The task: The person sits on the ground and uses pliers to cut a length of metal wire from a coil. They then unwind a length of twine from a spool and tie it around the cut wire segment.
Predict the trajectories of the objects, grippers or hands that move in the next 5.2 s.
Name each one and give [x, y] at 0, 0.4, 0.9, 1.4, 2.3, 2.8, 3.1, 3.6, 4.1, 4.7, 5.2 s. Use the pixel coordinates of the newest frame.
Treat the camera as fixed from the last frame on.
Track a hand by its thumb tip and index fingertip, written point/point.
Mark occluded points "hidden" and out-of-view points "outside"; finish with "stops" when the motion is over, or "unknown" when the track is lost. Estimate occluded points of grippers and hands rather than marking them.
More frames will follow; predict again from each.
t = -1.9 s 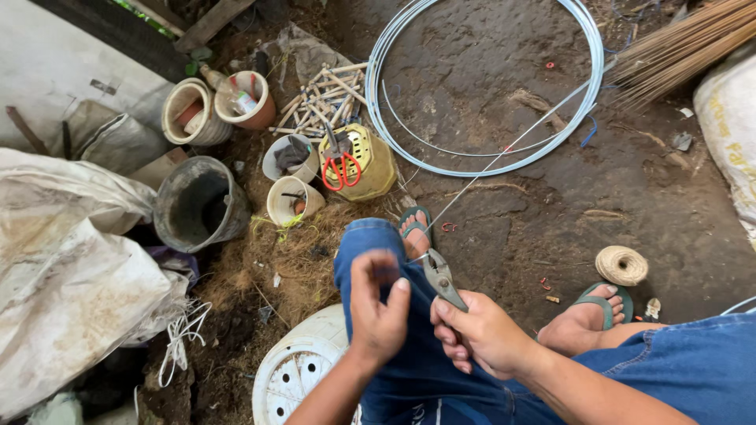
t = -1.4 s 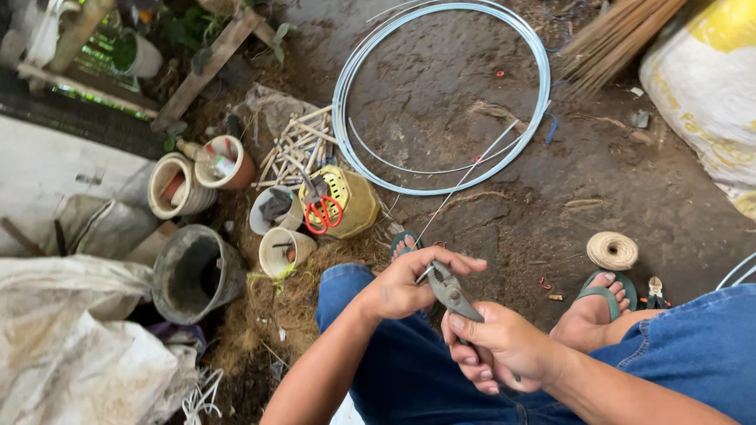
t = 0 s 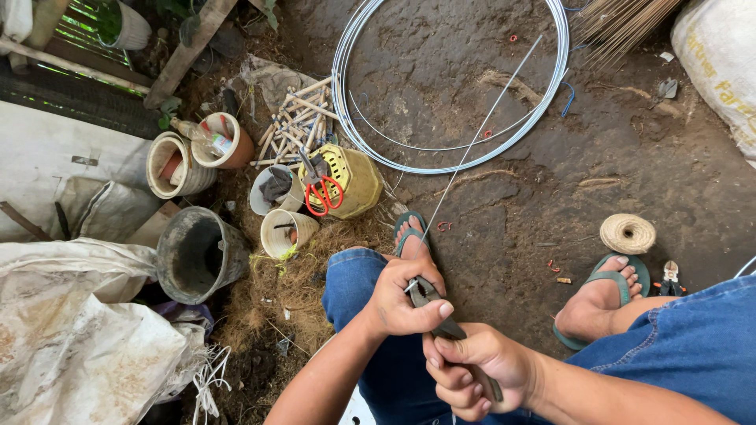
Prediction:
gray metal pliers: [451, 333] [444, 311] [495, 277] [494, 263] [503, 271] [505, 271] [536, 279] [637, 314] [647, 323] [657, 321] [663, 326]
cut length of metal wire: [470, 148] [488, 196] [466, 241] [485, 199] [464, 211] [452, 216] [481, 218] [490, 256] [498, 258] [497, 255] [501, 253]
left hand: [446, 308]/[436, 295] [438, 279]/[438, 270] [409, 220]/[429, 209] [455, 262]/[477, 227] [468, 274]/[479, 237] [469, 280]/[472, 240] [503, 284]/[506, 242] [591, 313]/[605, 268] [605, 318]/[619, 276] [613, 317]/[628, 281] [633, 336]/[636, 297]
right hand: [441, 337]/[442, 360] [436, 315]/[430, 334] [495, 308]/[472, 265] [520, 327]/[494, 245] [535, 316]/[522, 251] [533, 310]/[522, 246] [565, 333]/[560, 258] [668, 367]/[666, 297] [675, 376]/[674, 300] [687, 374]/[686, 295] [702, 362]/[696, 320]

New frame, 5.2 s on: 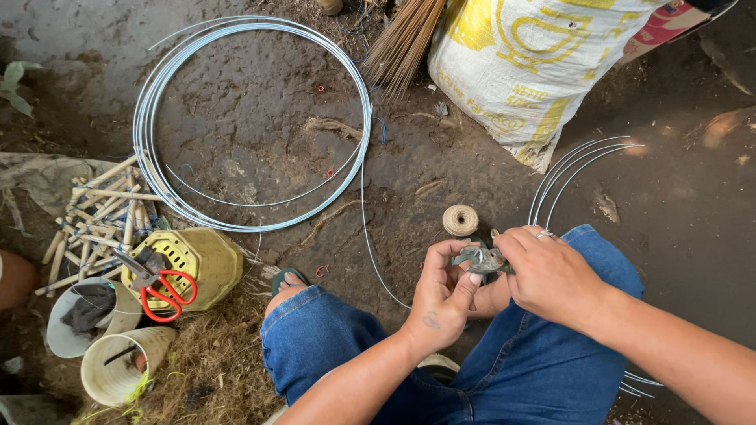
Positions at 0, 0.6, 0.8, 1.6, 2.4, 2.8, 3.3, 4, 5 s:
gray metal pliers: [490, 260] [502, 270] [505, 278] [512, 294] [513, 301] [512, 305] [509, 307] [457, 240] [491, 194]
cut length of metal wire: [372, 260] [343, 248] [294, 227] [286, 213] [290, 205] [290, 203] [287, 204] [330, 248] [438, 291]
left hand: [480, 274]/[469, 247] [506, 291]/[491, 256] [511, 299]/[491, 264] [519, 319]/[492, 277] [519, 329]/[496, 283] [520, 333]/[496, 293] [514, 332]/[491, 292] [427, 246]/[424, 223] [1, 260]/[31, 265]
right hand: [517, 271]/[502, 246] [513, 277]/[499, 251] [503, 282]/[499, 257] [500, 287]/[499, 266] [499, 295]/[497, 273] [498, 301]/[495, 277] [492, 303]/[491, 282] [464, 254]/[459, 219] [502, 166]/[490, 161]

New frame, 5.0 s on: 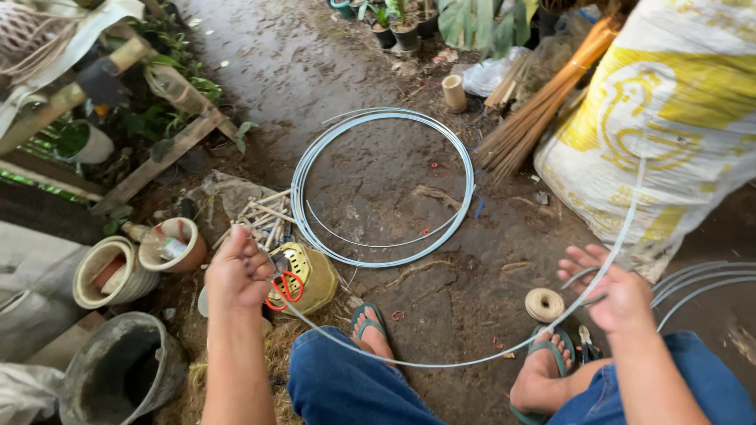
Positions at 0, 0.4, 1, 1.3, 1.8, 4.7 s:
gray metal pliers: [591, 283] [674, 247] [659, 252] [669, 255] stops
cut length of metal wire: [508, 352] [531, 373] [518, 375] [520, 379] [519, 380] [523, 366]
left hand: [235, 226]/[245, 233] [314, 223]/[314, 229] [338, 222]/[342, 232] [339, 220]/[344, 229] [341, 219]/[345, 228] [334, 217]/[339, 224]
right hand: [606, 258]/[593, 251] [710, 203]/[692, 213] [668, 237]/[671, 242] [685, 219]/[682, 231] [679, 221]/[678, 234] [665, 214]/[665, 213]

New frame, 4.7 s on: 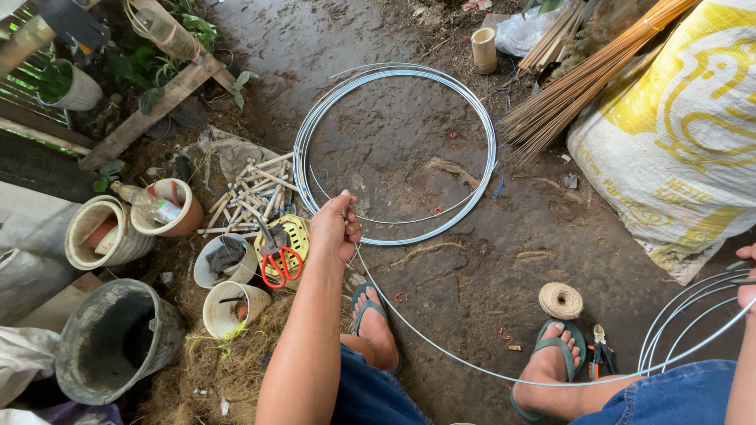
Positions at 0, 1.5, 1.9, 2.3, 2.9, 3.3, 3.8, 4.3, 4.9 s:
gray metal pliers: [742, 273] [642, 247] [682, 250] [705, 271] outside outside outside stops
cut length of metal wire: [549, 385] [532, 287] [574, 288] [566, 293] [589, 292] [611, 290] stops
left hand: [345, 192]/[350, 200] [294, 189]/[305, 199] [331, 188]/[337, 196] [358, 194]/[365, 202] [354, 194]/[359, 202] stops
right hand: [754, 222]/[755, 222] [630, 235]/[624, 225] [680, 226]/[689, 214] [711, 224]/[722, 239] [729, 223]/[741, 214] [733, 221]/[740, 209] [725, 219]/[731, 206] stops

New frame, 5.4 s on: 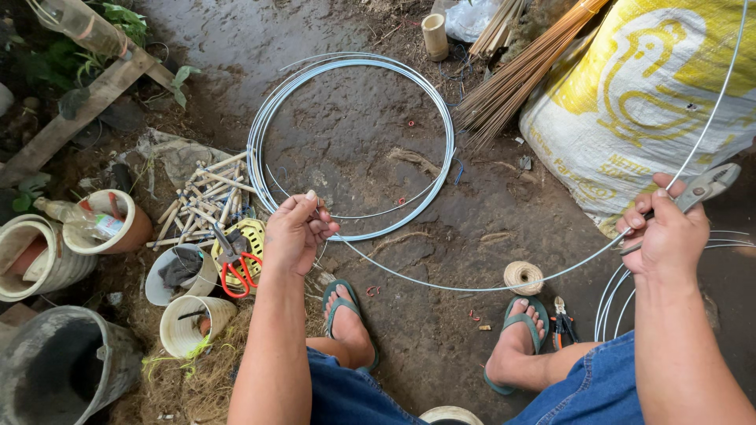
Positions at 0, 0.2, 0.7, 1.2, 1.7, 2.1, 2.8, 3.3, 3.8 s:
gray metal pliers: [685, 201] [689, 203] [653, 230] [648, 230] [680, 203] [678, 202] [677, 202] [678, 202] [672, 204]
cut length of metal wire: [567, 270] [547, 280] [542, 282] [545, 277] [571, 263] [574, 261] [580, 257] stops
left hand: [310, 194]/[315, 204] [309, 196]/[315, 203] [310, 198]/[318, 206] [306, 199]/[314, 206] [300, 196]/[306, 203] [299, 195]/[306, 203] [296, 196]/[304, 203] stops
right hand: [658, 189]/[660, 178] [662, 197]/[665, 185] [665, 193]/[660, 208] [667, 195]/[662, 187] [653, 194]/[659, 180] [651, 194]/[655, 180] stops

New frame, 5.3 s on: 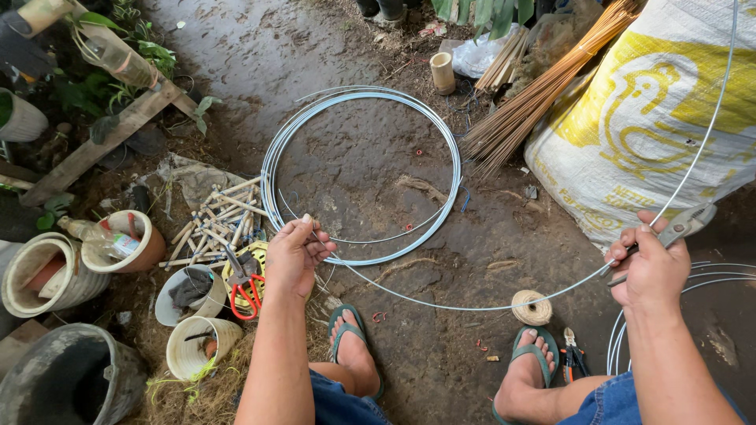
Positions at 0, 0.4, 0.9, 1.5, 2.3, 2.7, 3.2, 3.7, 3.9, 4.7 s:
gray metal pliers: [667, 236] [666, 238] [656, 239] [641, 238] [640, 238] [642, 240] [645, 241] [678, 262] [625, 299] [464, 299]
cut length of metal wire: [573, 286] [571, 287] [556, 293] [561, 301] [560, 305] [560, 304] [561, 304] [577, 292] [529, 321] [502, 289]
left hand: [306, 219]/[314, 227] [307, 219]/[315, 227] [308, 217]/[316, 227] [313, 220]/[317, 229] [316, 221]/[317, 232] [316, 221]/[317, 231] [314, 221]/[316, 231] [309, 220]/[316, 225] [336, 197]/[327, 198] [375, 159]/[383, 135]
right hand: [640, 228]/[644, 215] [640, 229]/[644, 217] [635, 228]/[639, 218] [616, 231]/[616, 217] [616, 232]/[615, 218] [618, 232]/[617, 219] [622, 233]/[622, 220] [649, 247]/[651, 230] [590, 286]/[588, 271] [451, 314]/[449, 298]

